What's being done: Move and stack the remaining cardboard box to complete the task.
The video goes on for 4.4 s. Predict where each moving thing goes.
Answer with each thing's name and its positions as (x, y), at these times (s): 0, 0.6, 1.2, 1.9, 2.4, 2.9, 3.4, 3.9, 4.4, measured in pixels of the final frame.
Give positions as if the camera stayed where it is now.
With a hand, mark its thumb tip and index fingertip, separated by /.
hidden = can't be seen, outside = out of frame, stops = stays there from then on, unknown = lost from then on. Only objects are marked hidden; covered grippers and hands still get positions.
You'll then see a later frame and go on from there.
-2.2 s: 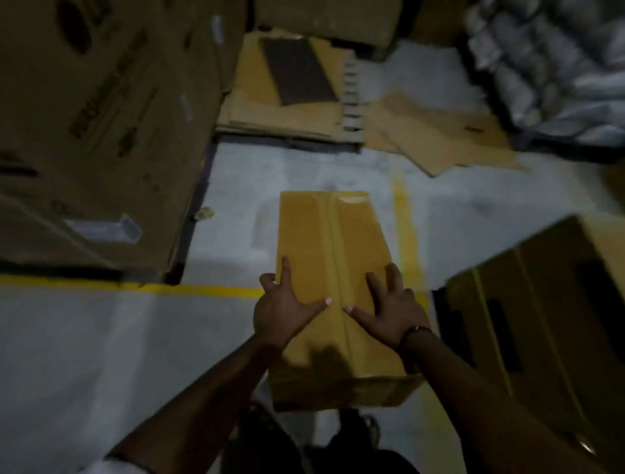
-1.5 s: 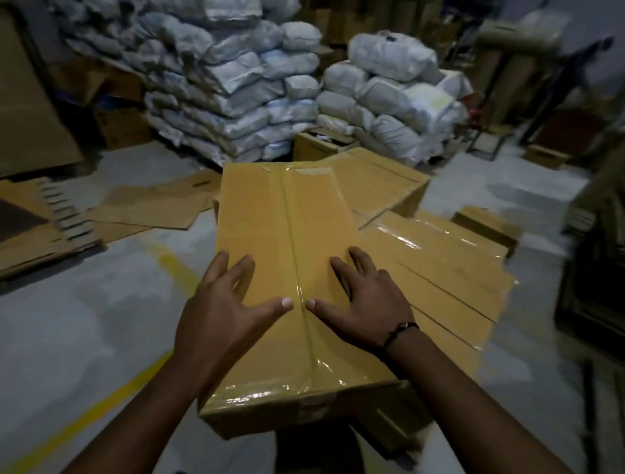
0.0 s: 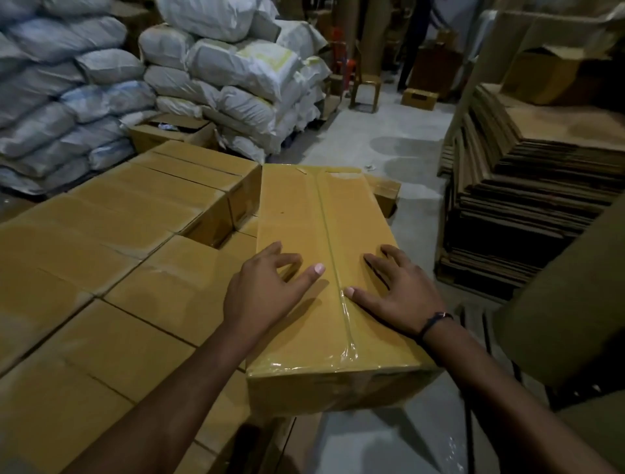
cardboard box with yellow-green tape: (332, 269) (366, 196) (321, 190) (316, 208) (314, 207) (309, 212) (305, 206) (299, 211) (298, 213)
left hand: (321, 264)/(302, 253) (366, 193)/(342, 195) (338, 198)/(318, 202) (361, 243)/(332, 242) (356, 259)/(340, 239) (347, 265)/(329, 245) (338, 263)/(321, 242) (341, 269)/(319, 251) (326, 252)/(298, 250)
right hand: (347, 289)/(366, 253) (383, 206)/(380, 186) (344, 198)/(336, 187) (346, 219)/(333, 203) (353, 215)/(336, 202) (352, 219)/(334, 209) (352, 219)/(333, 209) (348, 221)/(327, 209) (335, 221)/(325, 204)

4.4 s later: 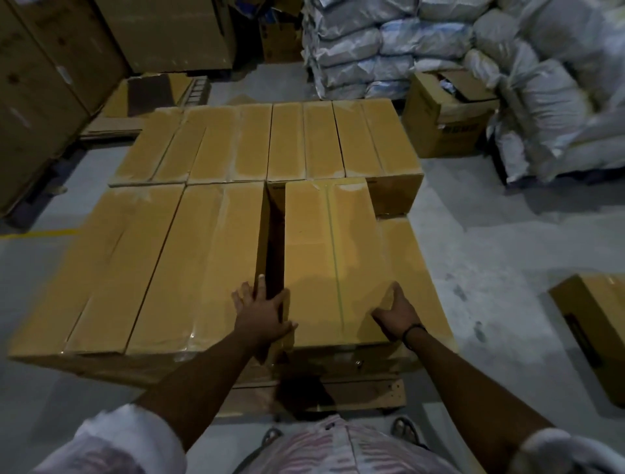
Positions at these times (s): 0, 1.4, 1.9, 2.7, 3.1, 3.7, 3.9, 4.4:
cardboard box with yellow-green tape: (334, 256) (307, 259) (306, 259) (305, 258) (305, 257) (304, 257) (306, 257) (313, 255)
left hand: (297, 322)/(287, 287) (269, 345)/(259, 286) (251, 362)/(260, 290) (259, 349)/(259, 284) (260, 342)/(259, 283) (254, 315)/(258, 291) (265, 294)/(259, 281) (281, 286)/(265, 264)
right hand: (372, 308)/(396, 280) (359, 310)/(362, 281) (338, 351)/(354, 299) (340, 317)/(363, 293) (355, 295)/(360, 291) (339, 302)/(365, 283) (342, 300)/(363, 277) (357, 272)/(359, 252)

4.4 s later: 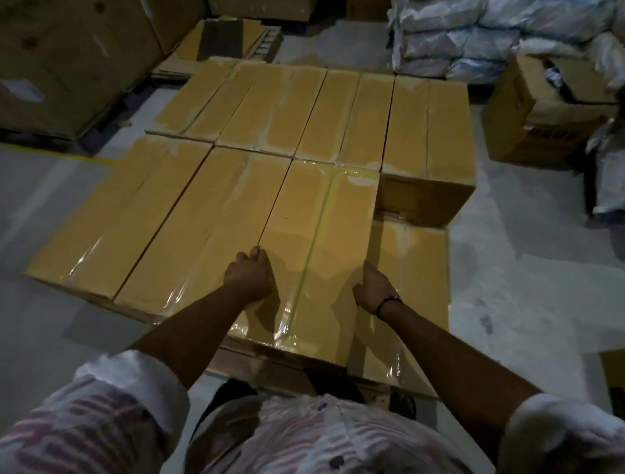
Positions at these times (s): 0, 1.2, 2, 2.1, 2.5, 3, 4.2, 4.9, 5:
left hand: (270, 277)/(261, 249) (276, 263)/(273, 218) (278, 268)/(273, 218) (279, 268)/(273, 218) (278, 269)/(274, 219) (278, 267)/(273, 218) (250, 357)/(251, 294) (241, 314)/(247, 295) (248, 308)/(250, 290)
right hand: (355, 284)/(366, 262) (340, 237)/(359, 236) (290, 271)/(312, 244) (289, 268)/(312, 243) (294, 243)/(316, 224) (292, 247)/(313, 233) (266, 370)/(281, 340) (301, 343)/(340, 328) (303, 337)/(339, 324)

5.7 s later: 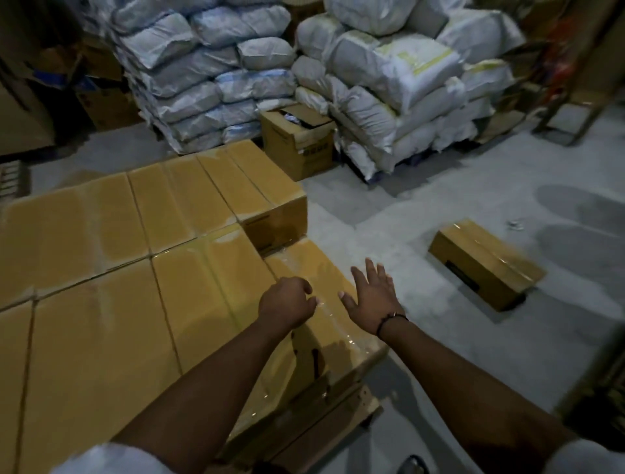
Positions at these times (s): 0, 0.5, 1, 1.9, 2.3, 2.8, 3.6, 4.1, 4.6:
cardboard box with clear tape: (485, 264) (485, 264) (485, 264) (485, 264) (485, 264) (478, 261) (486, 235) (445, 210) (414, 214)
left hand: (320, 294)/(309, 288) (452, 267)/(440, 261) (526, 252)/(514, 247) (520, 201)/(508, 202) (510, 217)/(501, 221) (499, 245)/(477, 242) (507, 201)/(482, 206) (468, 165)/(440, 173) (453, 177)/(425, 181)
right hand: (342, 289)/(354, 265) (484, 266)/(494, 248) (565, 253)/(576, 240) (552, 201)/(559, 197) (535, 213)/(536, 211) (503, 243)/(501, 236) (506, 206)/(502, 200) (466, 174)/(461, 169) (454, 179)/(441, 169)

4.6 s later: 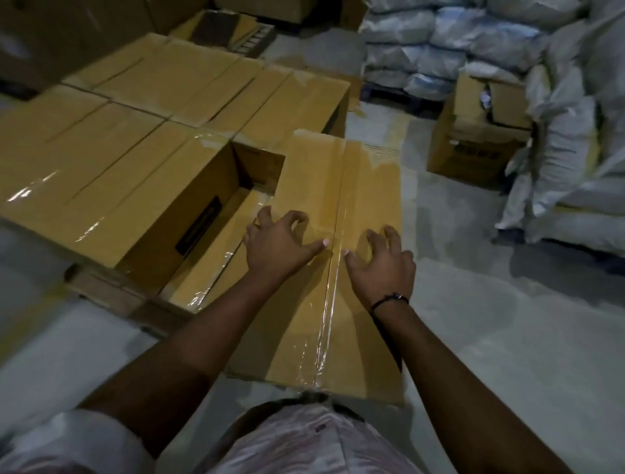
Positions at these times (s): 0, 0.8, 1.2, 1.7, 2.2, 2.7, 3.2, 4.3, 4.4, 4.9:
cardboard box with clear tape: (332, 259) (219, 270) (212, 265) (223, 244) (217, 250) (220, 242) (211, 241) (219, 224) (219, 222) (219, 219)
left hand: (329, 243)/(304, 219) (173, 252)/(165, 222) (166, 242)/(167, 212) (185, 228)/(187, 199) (180, 241)/(188, 221) (134, 274)/(157, 236) (88, 304)/(136, 252) (106, 281)/(128, 234) (106, 280)/(129, 235) (108, 272)/(126, 238)
right hand: (348, 251)/(369, 233) (190, 252)/(219, 237) (180, 246)/(211, 235) (206, 227)/(229, 218) (207, 244)/(226, 231) (180, 263)/(206, 247) (118, 305)/(170, 275) (164, 306)/(182, 271) (166, 304)/(183, 269) (168, 301)/(186, 266)

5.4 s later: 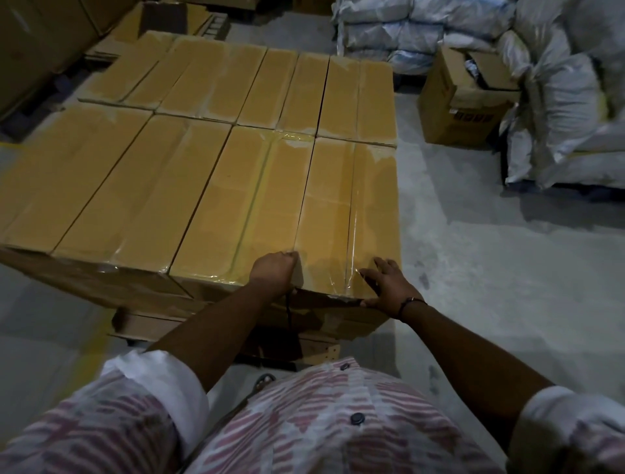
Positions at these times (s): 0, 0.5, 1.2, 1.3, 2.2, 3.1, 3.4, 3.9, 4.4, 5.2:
left hand: (292, 290)/(292, 253) (300, 292)/(287, 264) (306, 261)/(310, 213) (315, 250)/(314, 204) (353, 205)/(325, 172) (328, 247)/(316, 201) (314, 271)/(310, 217) (300, 288)/(303, 230) (301, 288)/(303, 229) (348, 232)/(335, 216)
right hand: (364, 304)/(361, 268) (352, 304)/(361, 269) (368, 273)/(399, 252) (374, 261)/(404, 247) (385, 188)/(392, 193) (367, 228)/(401, 215) (354, 249)/(388, 229) (347, 257)/(379, 239) (328, 265)/(350, 247) (367, 242)/(380, 224)

